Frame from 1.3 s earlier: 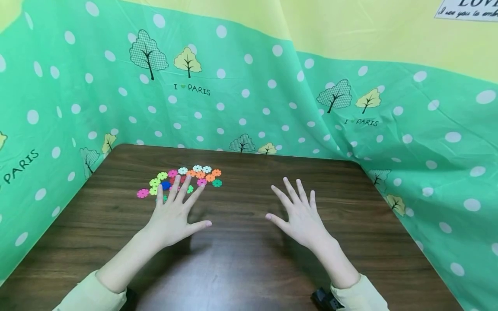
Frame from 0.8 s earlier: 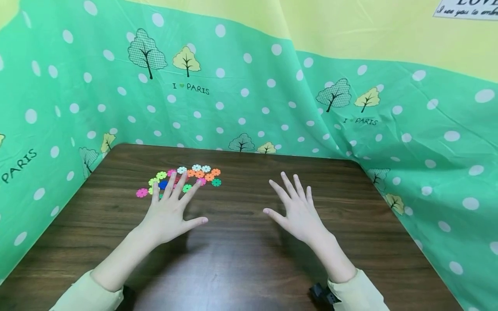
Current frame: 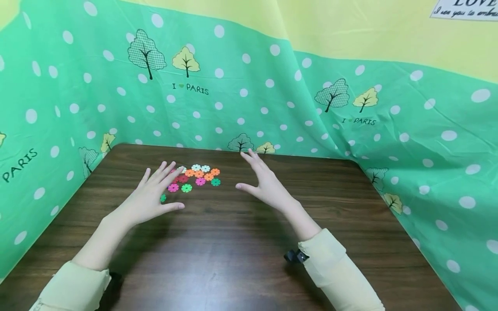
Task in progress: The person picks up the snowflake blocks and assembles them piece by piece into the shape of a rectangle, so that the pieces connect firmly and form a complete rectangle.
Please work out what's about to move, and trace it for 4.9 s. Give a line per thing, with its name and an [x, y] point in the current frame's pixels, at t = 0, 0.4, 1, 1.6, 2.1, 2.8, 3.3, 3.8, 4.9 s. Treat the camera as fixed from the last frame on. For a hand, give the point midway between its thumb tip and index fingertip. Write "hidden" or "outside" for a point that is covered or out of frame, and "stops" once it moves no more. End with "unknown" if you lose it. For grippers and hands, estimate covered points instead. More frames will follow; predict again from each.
dark green snowflake block: [163, 199] [163, 199] [163, 199] [163, 199] [161, 197] [166, 197] [173, 187] [188, 181] [224, 186]
dark green snowflake block: [216, 182] [216, 182] [216, 182] [215, 182] [216, 186] [216, 190] [223, 186] [235, 180] [245, 185]
left hand: [189, 188] [178, 187] [170, 190] [168, 199] [166, 199] [172, 197] [180, 187] [194, 182] [229, 185]
right hand: [246, 170] [227, 167] [220, 178] [222, 183] [222, 187] [223, 192] [230, 189] [242, 182] [254, 188]

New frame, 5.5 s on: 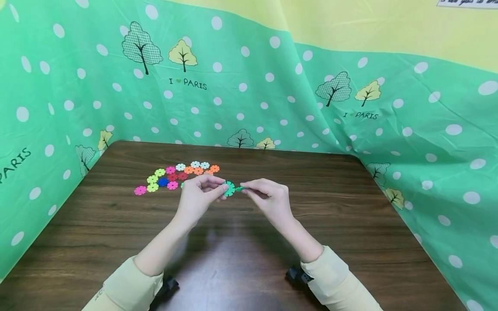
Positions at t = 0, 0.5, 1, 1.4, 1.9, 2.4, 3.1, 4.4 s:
dark green snowflake block: [229, 188] [233, 192] [233, 196] [234, 197] [245, 188] [249, 185] [250, 186] [250, 189]
dark green snowflake block: [239, 189] [240, 190] [240, 194] [241, 195] [254, 186] [257, 185] hidden [260, 187]
left hand: [234, 185] [237, 189] [239, 193] [239, 193] [220, 183] [199, 176] [192, 183] [193, 187]
right hand: [250, 189] [249, 192] [248, 197] [249, 197] [261, 188] [261, 186] [261, 186] [257, 191]

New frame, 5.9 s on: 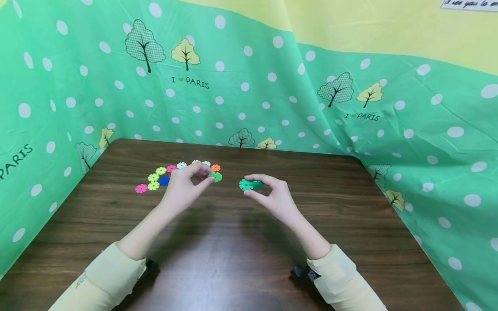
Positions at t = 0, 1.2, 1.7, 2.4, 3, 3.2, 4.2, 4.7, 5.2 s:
dark green snowflake block: [245, 185] [238, 189] [238, 192] [241, 195] [257, 188] [259, 186] stops
dark green snowflake block: [257, 185] [249, 188] [249, 191] [252, 194] [266, 186] [268, 183] [271, 186] stops
light green snowflake block: [216, 177] [228, 188] [229, 190] [233, 193] [246, 188] [250, 184] stops
left hand: [220, 178] [232, 190] [233, 192] [235, 195] [211, 183] [198, 177] [182, 185] stops
right hand: [252, 187] [244, 190] [242, 193] [244, 196] [259, 190] stops

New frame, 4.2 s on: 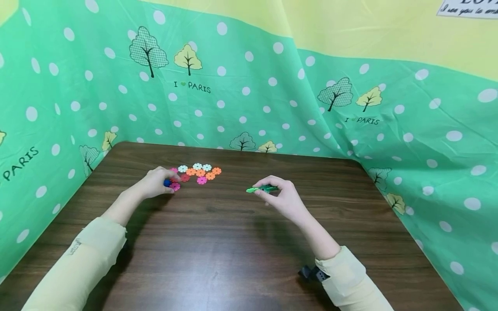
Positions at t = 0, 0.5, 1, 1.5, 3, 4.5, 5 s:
dark green snowflake block: [263, 188] [264, 188] [263, 189] [262, 188] [256, 186] [248, 190] [248, 192]
dark green snowflake block: [272, 188] [271, 188] [271, 189] [271, 188] [265, 187] [256, 190] [257, 192]
light green snowflake block: [253, 190] [252, 191] [251, 190] [250, 190] [244, 186] [235, 191] [235, 192]
pink snowflake block: [175, 187] [175, 189] [174, 188] [178, 186] [206, 179] [225, 192] [225, 192]
left hand: [183, 187] [183, 189] [182, 190] [186, 185] [212, 176] [234, 188] [233, 188]
right hand: [263, 191] [262, 192] [261, 192] [260, 192] [254, 188] [246, 193] [244, 193]

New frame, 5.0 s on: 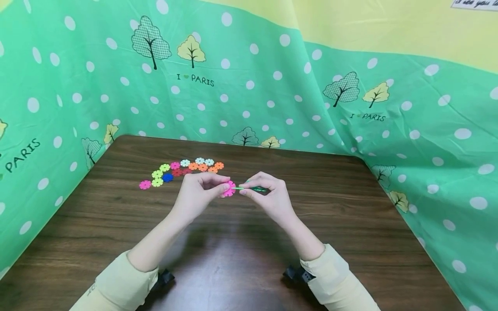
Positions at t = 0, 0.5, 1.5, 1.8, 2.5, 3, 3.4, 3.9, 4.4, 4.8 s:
dark green snowflake block: [253, 188] [255, 185] [276, 184] [277, 184] [275, 181] stops
dark green snowflake block: [261, 189] [264, 187] [284, 183] stops
light green snowflake block: [240, 188] [244, 187] [265, 186] [266, 185] [263, 182] [261, 182] [262, 184] [261, 181] stops
pink snowflake block: [229, 188] [232, 188] [254, 187] [255, 185] [253, 183] [250, 184] [251, 184] [249, 181] stops
blue snowflake block: [167, 177] [167, 177] [167, 177] [167, 177] [167, 177] [169, 178] [169, 177] [177, 167] [188, 164] [201, 165]
left hand: [238, 185] [234, 182] [184, 175] [176, 176] [173, 177] [175, 178] [176, 177] [183, 167] [194, 162] [208, 162]
right hand: [248, 190] [252, 188] [272, 188] [274, 187] [271, 184] [269, 185] [269, 186] [267, 185] stops

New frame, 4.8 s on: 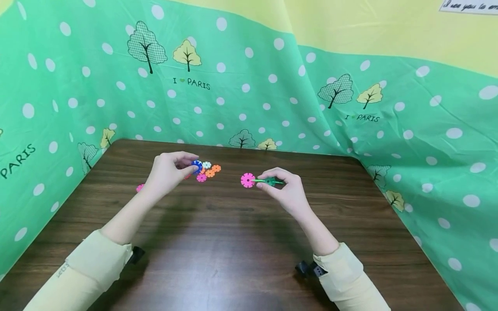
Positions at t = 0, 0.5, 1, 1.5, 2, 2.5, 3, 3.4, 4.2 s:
dark green snowflake block: [270, 181] [268, 183] [263, 183] [264, 184] [265, 185] [266, 188] [263, 190] [262, 189] hidden
dark green snowflake block: [279, 182] [276, 185] [272, 185] [272, 187] [272, 188] [273, 190] [270, 192] [270, 192] hidden
light green snowflake block: [259, 181] [257, 182] [252, 180] [252, 181] [250, 181] [251, 184] [249, 185] [252, 187] [262, 183]
pink snowflake block: [247, 180] [245, 182] [241, 181] [242, 183] [240, 184] [240, 186] [239, 187] [242, 188] [253, 185]
blue snowflake block: [197, 167] [212, 175] [222, 178] [228, 181] [230, 181] [231, 184] [231, 184] [232, 185] [244, 182]
left hand: [204, 164] [219, 172] [229, 177] [234, 179] [236, 181] [237, 183] [237, 183] [234, 184] [187, 168]
right hand: [266, 183] [262, 185] [257, 183] [257, 184] [256, 185] [256, 187] [254, 189] [255, 190] [266, 185]

